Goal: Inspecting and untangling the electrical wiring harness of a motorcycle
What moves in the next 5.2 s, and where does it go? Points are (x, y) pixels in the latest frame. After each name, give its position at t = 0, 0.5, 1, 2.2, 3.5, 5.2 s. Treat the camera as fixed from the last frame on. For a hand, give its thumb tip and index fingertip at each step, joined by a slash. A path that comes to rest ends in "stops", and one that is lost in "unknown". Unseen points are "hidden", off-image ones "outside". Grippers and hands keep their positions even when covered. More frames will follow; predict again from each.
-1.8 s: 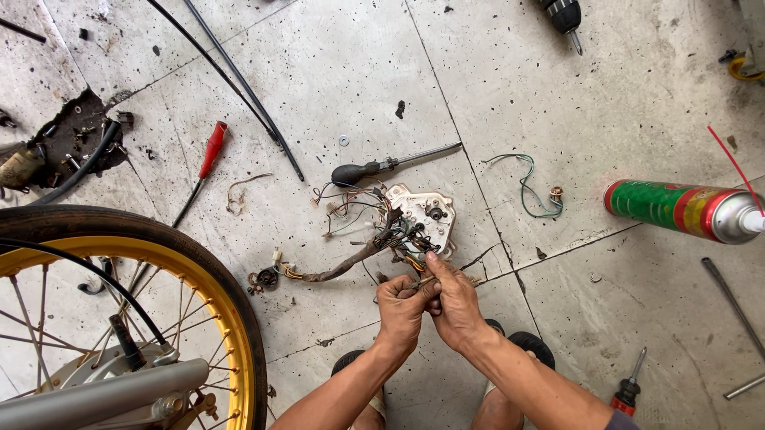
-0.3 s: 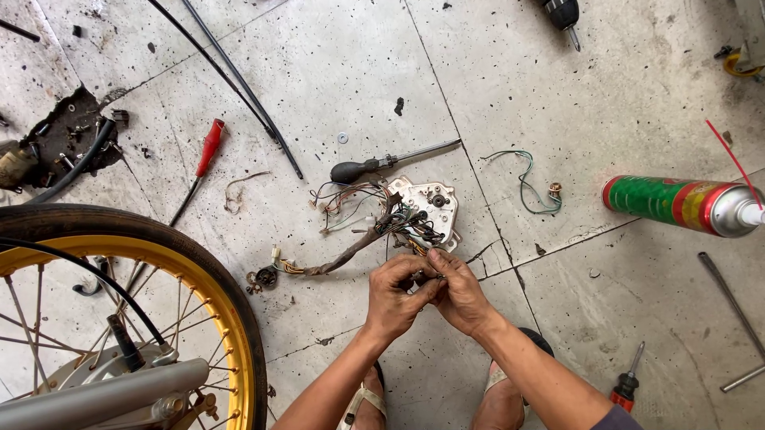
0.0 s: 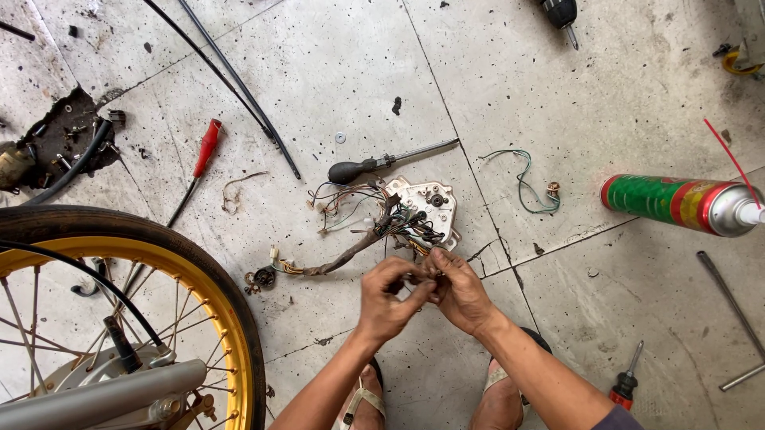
loose dark wire with connectors: hidden (405, 305) (411, 304) (413, 320) (455, 320) hidden
left hand: (435, 282)/(426, 277) (385, 278)/(372, 260) (395, 246)/(399, 262) (415, 248)/(425, 263) (395, 261)/(400, 276) unknown
right hand: (436, 246)/(435, 269) (460, 250)/(456, 253) (461, 243)/(461, 242) (415, 265)/(408, 279) (503, 283)/(508, 300) (410, 217)/(404, 202)

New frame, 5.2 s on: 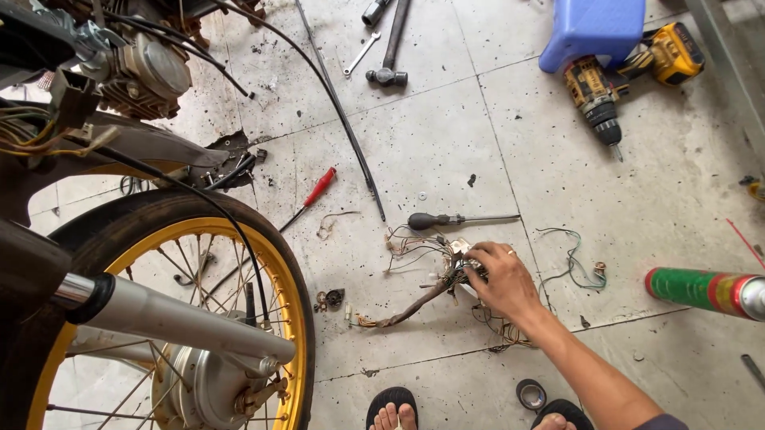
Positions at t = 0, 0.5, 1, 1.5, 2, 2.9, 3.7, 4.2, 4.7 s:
wiring harness with white instrument housing: (460, 269) (465, 272) (469, 271) (469, 271) (470, 280) (472, 272) (479, 284) stops
roll of black electrical tape: (531, 394) (531, 394) (531, 394) (520, 386) (453, 373) (484, 332) (481, 342) stops
right hand: (470, 269)/(467, 256) (467, 247)/(460, 238) (492, 318)/(488, 305) (532, 384)/(527, 360) (496, 401)/(476, 371) (482, 349)/(477, 312) (488, 356)/(473, 327) (487, 357)/(475, 338) (481, 357)/(473, 335)

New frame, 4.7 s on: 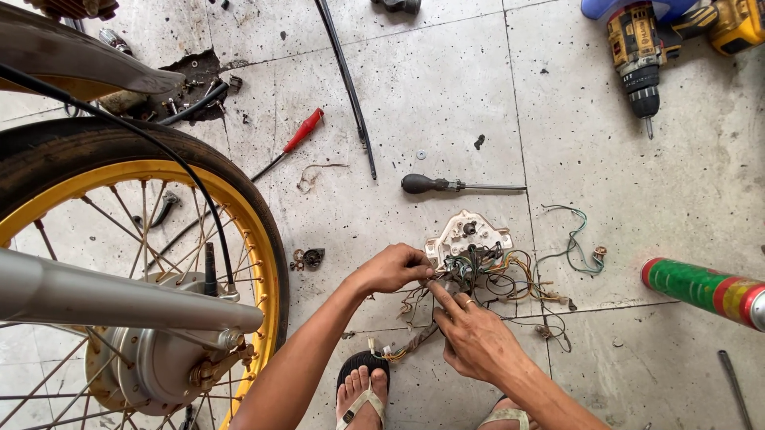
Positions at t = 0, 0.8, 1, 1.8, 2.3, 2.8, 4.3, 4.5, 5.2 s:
wiring harness with white instrument housing: (464, 263) (462, 261) (462, 261) (462, 261) (462, 261) (462, 261) (456, 306) (481, 343) outside
roll of black electrical tape: (450, 327) (457, 324) (455, 324) (457, 330) (450, 339) hidden (319, 365) stops
left hand: (431, 274)/(427, 281) (458, 355)/(456, 329) (452, 352)/(454, 339) (469, 346)/(470, 329) (469, 356)/(444, 316) (488, 339)/(481, 348) (444, 287)/(438, 292) (488, 336)/(484, 324) unknown
right hand: (451, 341)/(446, 318) (463, 350)/(470, 314) (469, 339)/(468, 322) (478, 316)/(478, 312) (460, 336)/(456, 327) (499, 308)/(498, 303) outside outside unknown

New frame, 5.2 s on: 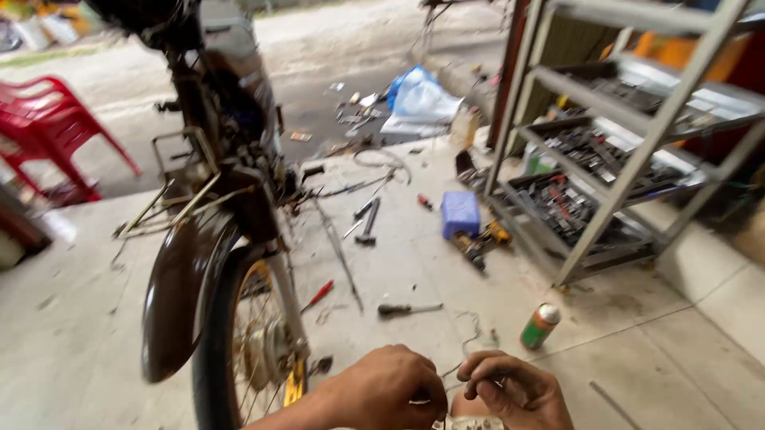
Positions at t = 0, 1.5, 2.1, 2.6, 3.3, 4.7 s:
wiring harness with white instrument housing: (466, 422) outside outside outside outside outside
left hand: (424, 412)/(423, 418) (388, 416)/(392, 398) (376, 424)/(374, 418) (374, 414)/(361, 428) outside (375, 422)/outside
right hand: (480, 388)/(475, 382) outside/(399, 420) outside/(402, 415) outside/(399, 429) outside/(394, 423) outside/(395, 429)

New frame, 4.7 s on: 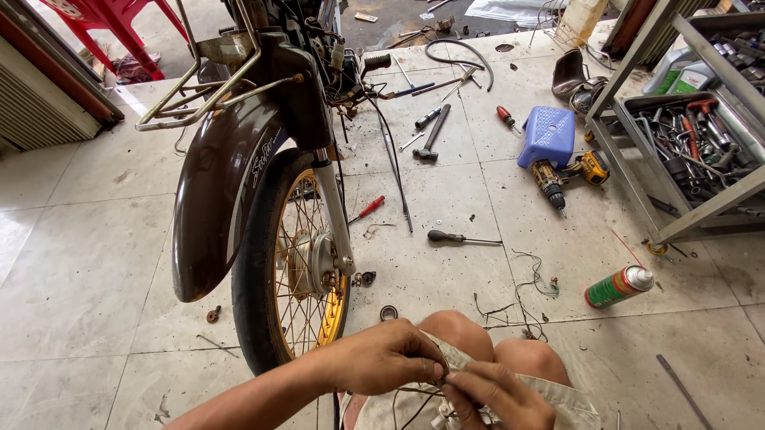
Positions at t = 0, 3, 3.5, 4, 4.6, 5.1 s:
wiring harness with white instrument housing: (445, 408) (487, 399) (484, 403) (489, 403) (527, 410) (513, 397)
right hand: (448, 386)/(453, 381) (509, 363)/(497, 363) (503, 368)/(498, 364) (505, 373)/(506, 359) (536, 365)/(553, 328) (483, 396)/(469, 365)

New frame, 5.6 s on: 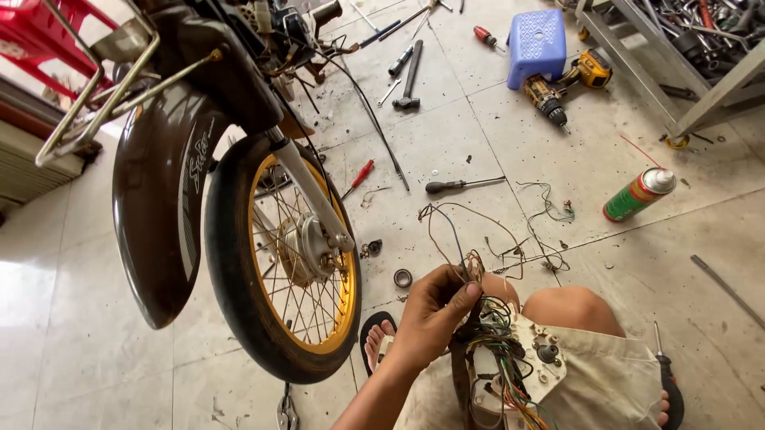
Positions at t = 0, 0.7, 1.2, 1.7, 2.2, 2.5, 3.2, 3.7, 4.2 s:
wiring harness with white instrument housing: (496, 344) (495, 343) (485, 330) stops
roll of black electrical tape: (403, 278) (403, 278) (403, 278) (414, 287) (394, 242) (398, 243) (426, 250) (449, 255) (464, 246)
left hand: (478, 289)/(474, 297) (469, 305)/(469, 297) (383, 275)/(381, 275) (417, 299)/(417, 292) (387, 251)/(391, 245) (379, 255)/(393, 250) (441, 282)/(429, 255) (464, 263)/(457, 236) (469, 289)/(470, 236)
right hand: outside/(498, 380) (523, 277)/(511, 257) (577, 275)/(568, 270) (568, 278)/(561, 277) (514, 292)/(517, 280) (431, 286)/(426, 266) (450, 264)/(445, 253) (483, 253)/(480, 241) (448, 274)/(452, 240)

